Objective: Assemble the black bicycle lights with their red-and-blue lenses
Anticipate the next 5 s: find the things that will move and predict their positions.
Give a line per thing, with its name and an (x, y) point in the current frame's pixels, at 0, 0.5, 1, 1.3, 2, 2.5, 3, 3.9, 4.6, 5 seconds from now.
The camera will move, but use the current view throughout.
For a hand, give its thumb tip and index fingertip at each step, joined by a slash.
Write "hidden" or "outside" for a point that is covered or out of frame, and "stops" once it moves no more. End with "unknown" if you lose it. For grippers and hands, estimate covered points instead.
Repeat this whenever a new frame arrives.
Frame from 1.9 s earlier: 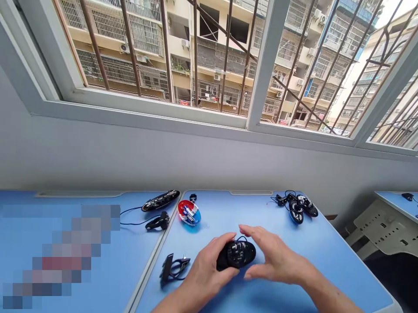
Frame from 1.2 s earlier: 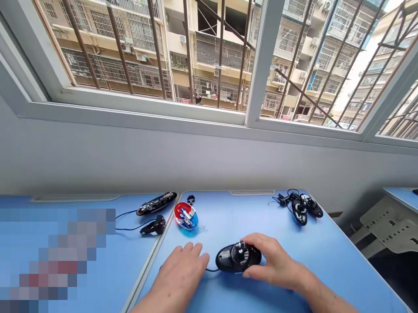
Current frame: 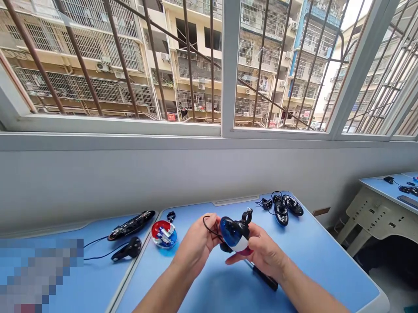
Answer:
assembled black bicycle light with lens: (235, 235) (236, 231) (252, 213) (254, 214) (256, 213) (257, 208) (258, 210) (260, 206) (256, 210) (257, 210)
left hand: (223, 214)/(217, 226) (229, 215)/(227, 221) (216, 236)/(214, 235) (213, 258)/(211, 252) (210, 267)/(213, 260) (209, 268)/(213, 262) (209, 268)/(214, 262) (209, 271)/(214, 265) (214, 297)/(219, 301) (237, 312)/outside
right hand: (243, 246)/(233, 232) (243, 228)/(236, 230) (249, 221)/(253, 212) (253, 221)/(256, 213) (254, 222)/(258, 211) (254, 214)/(259, 208) (256, 216)/(258, 204) (257, 213)/(253, 207) (248, 221)/(250, 210) (188, 244)/(188, 220)

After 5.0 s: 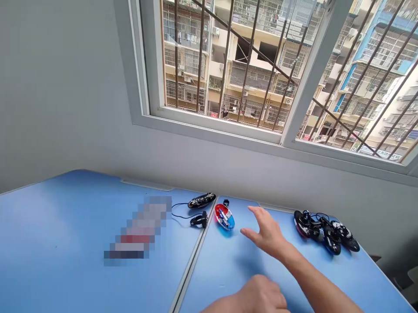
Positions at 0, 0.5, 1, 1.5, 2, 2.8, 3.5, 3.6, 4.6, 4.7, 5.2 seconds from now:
red-and-blue lens cover: (225, 217) (222, 219) (251, 248) (262, 255) (262, 257) (264, 260) (264, 258) (265, 258) (266, 256) stops
left hand: outside (280, 309)/outside (281, 292)/(275, 306) (252, 245)/(256, 253) (251, 256)/(256, 265) (252, 255)/(259, 265) (255, 249)/(260, 258) (254, 249)/(259, 258) (250, 250)/(254, 259) (252, 249)/(257, 258) (255, 248)/(259, 256)
right hand: (245, 229)/(246, 209) (228, 228)/(225, 220) (262, 260)/(252, 245) (275, 273)/(266, 262) (272, 270)/(267, 262) (276, 268)/(269, 268) (279, 265)/(274, 267) (279, 264)/(275, 266) (281, 262)/(278, 265) (280, 262)/(277, 264) (273, 263)/(269, 259)

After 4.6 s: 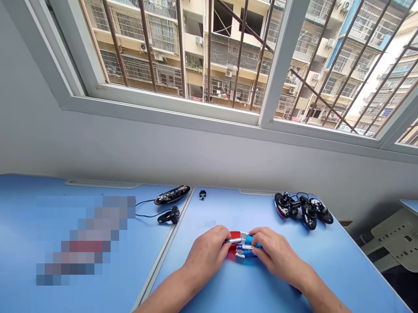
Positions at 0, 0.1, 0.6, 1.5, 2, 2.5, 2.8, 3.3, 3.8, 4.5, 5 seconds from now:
red-and-blue lens cover: (242, 245) (242, 245) (244, 242) (244, 246) (246, 247) (246, 250) (247, 253) (247, 249) (245, 249) (246, 242) (254, 227)
black light base with wired switch: (172, 195) (172, 195) (172, 195) (172, 195) (172, 195) (172, 195) (172, 195) (177, 194) (177, 195) (235, 263) (239, 263)
blue-and-silver battery: (234, 241) (235, 240) (238, 239) (238, 245) (238, 244) (253, 227) stops
left hand: (225, 241)/(230, 250) (227, 241)/(232, 249) (231, 239)/(236, 246) (231, 247)/(241, 242) (231, 246)/(241, 243) (223, 232)/(230, 221) (209, 220)/(211, 205) (180, 196)/(179, 191) (183, 194)/(182, 189) (223, 279)/(246, 256) (227, 279)/(244, 264)
right hand: (258, 248)/(254, 252) (257, 248)/(254, 251) (251, 250)/(246, 247) (249, 254)/(245, 249) (249, 253)/(243, 241) (252, 249)/(248, 230) (252, 248)/(253, 224) (249, 253)/(247, 233) (249, 254)/(244, 235) (249, 254)/(245, 229) (257, 237)/(256, 224)

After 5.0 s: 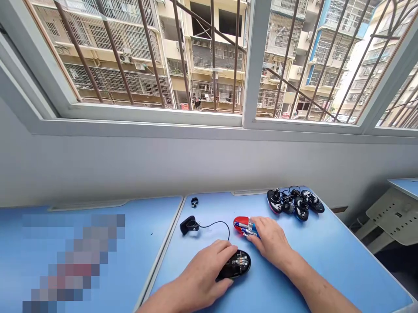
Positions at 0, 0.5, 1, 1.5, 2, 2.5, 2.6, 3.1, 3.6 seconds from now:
blue-and-silver battery: (242, 226) (242, 226) (242, 226) (242, 226) (242, 226) (242, 226) (242, 226) (249, 229) (251, 234)
left hand: (221, 282)/(238, 265) (206, 289)/(230, 238) (207, 276)/(232, 242) (208, 288)/(220, 266) (222, 287)/(231, 262) (217, 284)/(231, 262) (217, 286)/(230, 265) (219, 284)/(232, 260) (217, 284)/(232, 261)
right hand: (251, 236)/(248, 224) (248, 235)/(242, 223) (231, 287)/(229, 256) (233, 287)/(227, 254) (230, 275)/(229, 248) (257, 224)/(248, 227) (258, 226)/(249, 228) (254, 230)/(252, 231) (259, 235)/(254, 235)

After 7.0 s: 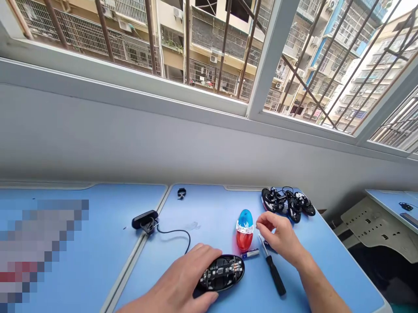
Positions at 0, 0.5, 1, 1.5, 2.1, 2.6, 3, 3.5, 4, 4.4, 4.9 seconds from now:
black light base with wired switch: (219, 274) (220, 272) (220, 275) (221, 276) (223, 279) (227, 283) (228, 287) (228, 289) (228, 290) (227, 292) (225, 293)
blue-and-silver battery: (250, 254) (250, 254) (248, 253) (254, 247) (235, 258) (230, 260) (231, 261) (230, 267) (229, 269) hidden hidden
left hand: (205, 293)/(225, 268) (206, 291)/(226, 265) (202, 294)/(225, 266) (207, 296)/(224, 268) (203, 299)/(227, 267) (210, 306)/(226, 271) (219, 308)/(222, 280) outside/(226, 280) outside/(226, 279) outside/(223, 283) outside/(220, 284)
right hand: (258, 224)/(256, 231) (249, 227)/(245, 232) (256, 256)/(253, 256) (256, 251)/(252, 251) (241, 265)/(229, 249) (236, 269)/(226, 259) (236, 270)/(226, 260) (238, 278)/(225, 268) (236, 276)/(225, 271) (234, 274)/(228, 284) (237, 284)/(220, 276)

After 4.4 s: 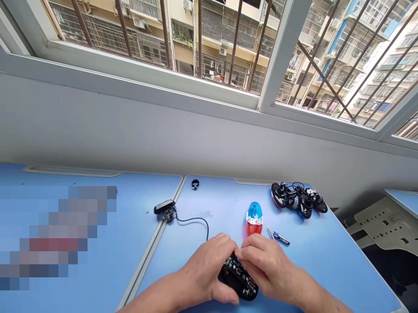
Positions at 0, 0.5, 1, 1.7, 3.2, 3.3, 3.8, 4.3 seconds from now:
black light base with wired switch: (238, 276) (235, 276) (236, 280) (237, 282) (236, 285) stops
left hand: (249, 303)/(233, 267) (250, 306)/(231, 268) outside/(232, 270) outside/(231, 270) outside/(230, 272) outside/(230, 272) outside/(229, 275) outside/(225, 275)
right hand: (244, 260)/(239, 268) (248, 269)/(232, 260) (247, 273)/(234, 263) (243, 266)/(232, 266) (240, 268)/(234, 267) (240, 268)/(235, 268) (242, 271)/(228, 266) (242, 275)/(229, 270)

